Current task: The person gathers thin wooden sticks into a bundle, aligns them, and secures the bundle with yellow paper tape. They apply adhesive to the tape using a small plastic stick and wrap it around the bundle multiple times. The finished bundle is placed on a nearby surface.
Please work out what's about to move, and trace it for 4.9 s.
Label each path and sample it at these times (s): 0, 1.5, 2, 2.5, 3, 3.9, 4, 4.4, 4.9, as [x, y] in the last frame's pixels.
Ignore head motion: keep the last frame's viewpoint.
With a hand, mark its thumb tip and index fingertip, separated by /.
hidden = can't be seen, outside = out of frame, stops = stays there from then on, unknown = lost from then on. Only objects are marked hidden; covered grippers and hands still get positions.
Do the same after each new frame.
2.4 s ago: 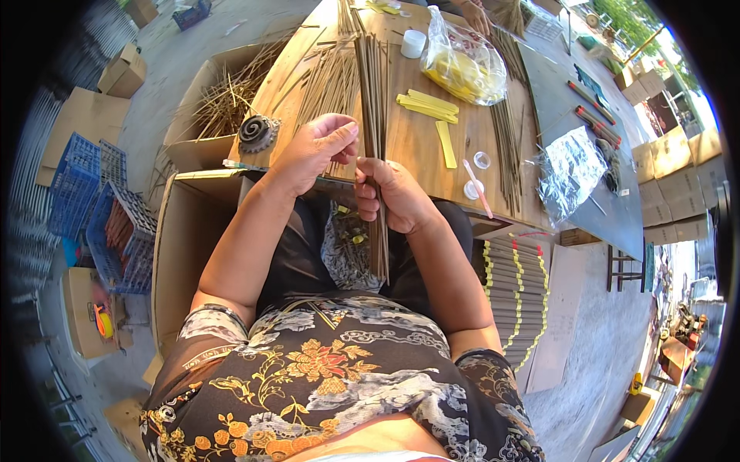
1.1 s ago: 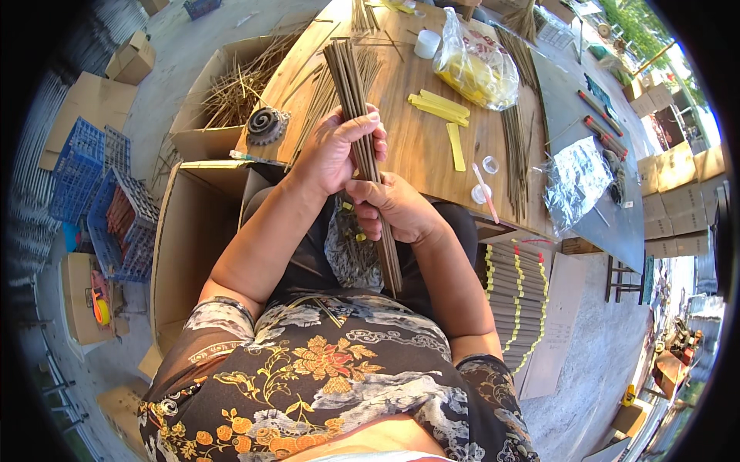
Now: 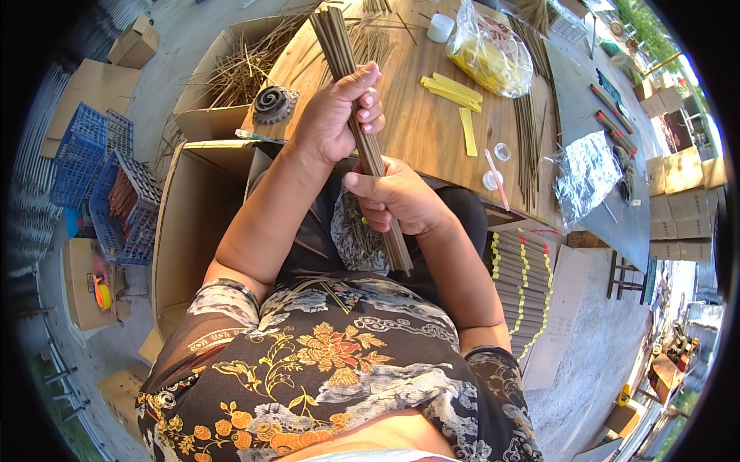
bundle of thin wooden sticks: [365, 141] [361, 132] [363, 132] [359, 140] [357, 143] [349, 137] [348, 131] [338, 127] [328, 120]
left hand: [370, 66]/[375, 80] [371, 58]/[364, 73] [375, 60]/[381, 75] [375, 65]/[376, 74] [367, 64]/[372, 71] [349, 65]/[360, 76] [355, 62]/[363, 73] [334, 63]/[337, 99] [322, 67]/[332, 98]
right hand: [350, 177]/[370, 186] [345, 176]/[355, 178] [344, 169]/[358, 179] [341, 179]/[356, 193] [340, 178]/[356, 191] [338, 183]/[359, 193] [342, 178]/[357, 181] [349, 180]/[359, 168] [368, 167]/[379, 165]

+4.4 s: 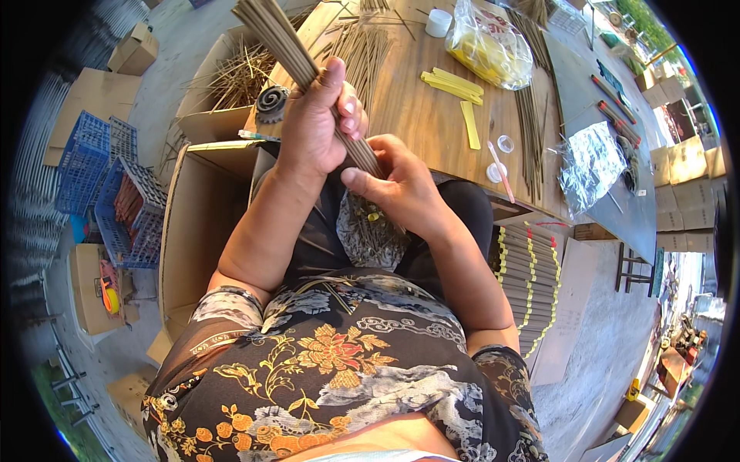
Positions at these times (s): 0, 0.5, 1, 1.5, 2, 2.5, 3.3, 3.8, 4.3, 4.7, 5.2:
bundle of thin wooden sticks: [338, 122] [328, 115] [277, 103] [336, 128] [334, 110] [331, 122] [331, 123] [291, 124] [332, 120] [318, 122] [317, 125]
single thin wooden stick: hidden hidden [418, 179] [410, 195] [375, 185] [340, 176] [372, 142] [391, 124] hidden hidden hidden
left hand: [331, 59]/[335, 94] [319, 64]/[331, 93] [226, 46]/[239, 66] [321, 53]/[321, 80] [332, 55]/[331, 80] [311, 54]/[332, 79] [308, 54]/[319, 82] [260, 68]/[271, 91] [320, 82]/[326, 101] [311, 87]/[318, 104] [313, 88]/[318, 105]
right hand: [351, 174]/[361, 162] [370, 160]/[380, 158] [448, 210]/[454, 207] [403, 152]/[403, 140] [352, 167]/[375, 162] [336, 181]/[350, 192] [345, 172]/[358, 190] [390, 133]/[384, 147] outside [365, 82]/[382, 86] [387, 94]/[392, 102]

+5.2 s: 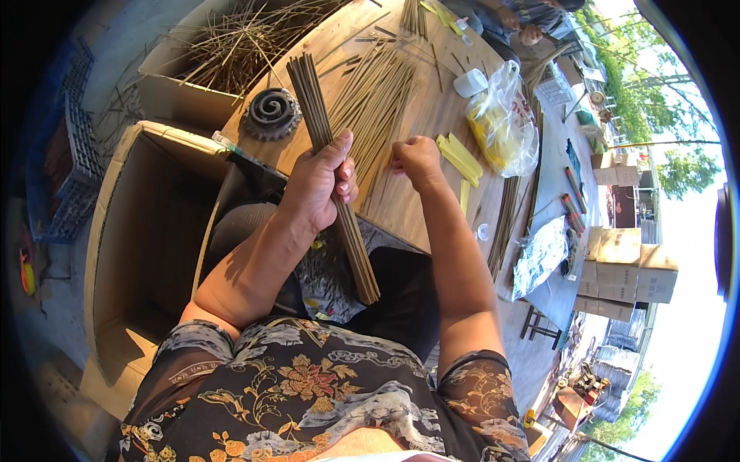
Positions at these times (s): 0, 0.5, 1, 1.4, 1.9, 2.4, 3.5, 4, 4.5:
bundle of thin wooden sticks: [334, 181] [335, 180] [338, 186] [340, 194] [340, 191] [338, 191] [491, 156] [480, 164] [498, 161]
single thin wooden stick: [395, 144] [389, 139] [407, 170] [359, 183] [349, 187] hidden hidden hidden hidden
left hand: [346, 131]/[343, 155] [342, 127]/[338, 158] [339, 122]/[340, 153] [339, 126]/[341, 154] [335, 123]/[339, 156] [348, 129]/[342, 154] [569, 187]/[540, 179] [520, 194]/[501, 187] [588, 182]/[562, 175]
right hand: [395, 144]/[396, 154] [384, 137]/[395, 148] [410, 184]/[412, 175] [363, 224]/[370, 206] [357, 218]/[361, 206] [350, 225]/[354, 208] [412, 192]/[417, 186] [431, 173]/[439, 162] [436, 169]/[433, 172]

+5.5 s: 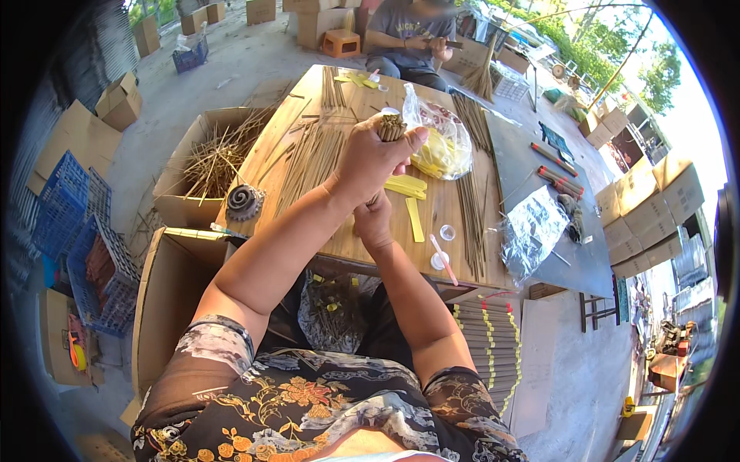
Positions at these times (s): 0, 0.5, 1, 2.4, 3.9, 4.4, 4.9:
bundle of thin wooden sticks: [380, 164] [373, 179] [369, 183] [374, 182] [370, 183] [352, 188] [337, 234]
left hand: [425, 131]/[410, 144] [421, 135]/[412, 140] [420, 139]/[411, 140] [426, 146]/[423, 142] [424, 134]/[417, 137] [368, 90]/[355, 120] [333, 122]/[328, 145]
right hand: [350, 192]/[357, 187] [429, 125]/[422, 109] [415, 119]/[415, 118] [423, 121]/[422, 119] [419, 140]/[400, 119] [354, 225]/[358, 190] [322, 250]/[337, 258]

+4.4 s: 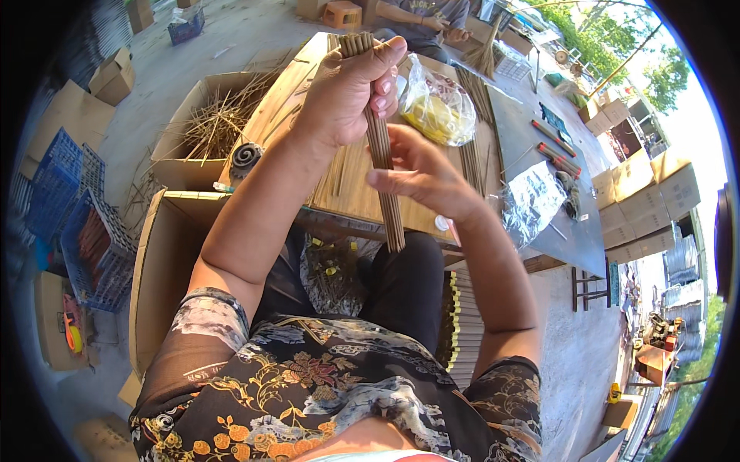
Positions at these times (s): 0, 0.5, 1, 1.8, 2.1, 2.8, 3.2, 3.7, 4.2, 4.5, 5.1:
bundle of thin wooden sticks: [377, 133] [353, 183] [355, 195] [343, 192] [324, 180] [325, 172] [315, 169] [328, 177] [332, 179] [337, 188] [368, 128]
left hand: [399, 43]/[383, 70] [356, 74]/[349, 95] [357, 105]/[353, 131] [348, 117]/[346, 137] [315, 92]/[310, 119] [327, 107]/[322, 133] [309, 95]/[304, 118] [330, 102]/[326, 124] [335, 103]/[330, 127] [339, 104]/[334, 129] [408, 115]/[388, 132]
right hand: [374, 171]/[376, 141] [337, 199]/[350, 208] [333, 203]/[345, 209] [325, 213]/[338, 221] [324, 232]/[337, 239] [324, 216]/[339, 221] [326, 229]/[344, 233] [320, 223]/[331, 231] [321, 222]/[337, 235] [323, 228]/[334, 238] [345, 178]/[352, 172]

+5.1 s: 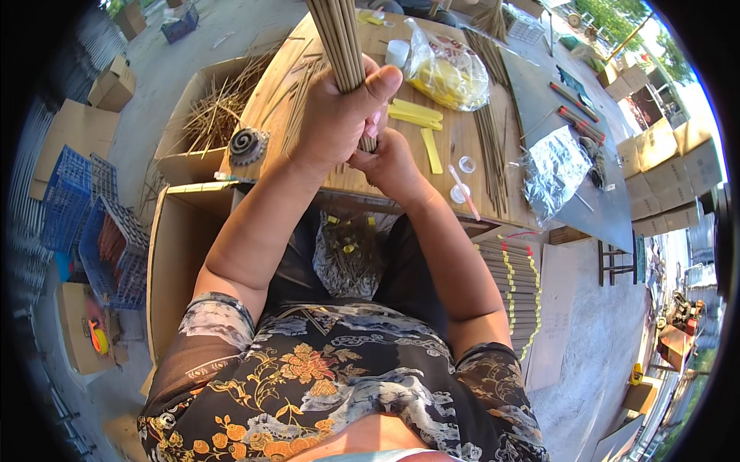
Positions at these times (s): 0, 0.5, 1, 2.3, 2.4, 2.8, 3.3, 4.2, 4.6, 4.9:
bundle of thin wooden sticks: [357, 98] [371, 112] [355, 100] [335, 147] [358, 170] [372, 231] [382, 233] [369, 248] [350, 234] [335, 244]
left hand: [394, 77]/[376, 100] [400, 106]/[387, 119] [384, 70]/[372, 89] [406, 103]/[375, 126] [429, 172]/[404, 173] [383, 253]/[390, 227] [386, 259]/[369, 253] [354, 276]/[357, 260] [344, 264]/[341, 240] [329, 249]/[336, 256]
right hand: [341, 155]/[350, 147] [353, 155]/[354, 149] [345, 173]/[355, 172] [415, 152]/[410, 125] [424, 144]/[408, 102] [422, 161]/[400, 177] [424, 167]/[412, 187] [380, 198]/[376, 225] [365, 175]/[365, 203] [349, 176]/[348, 199]

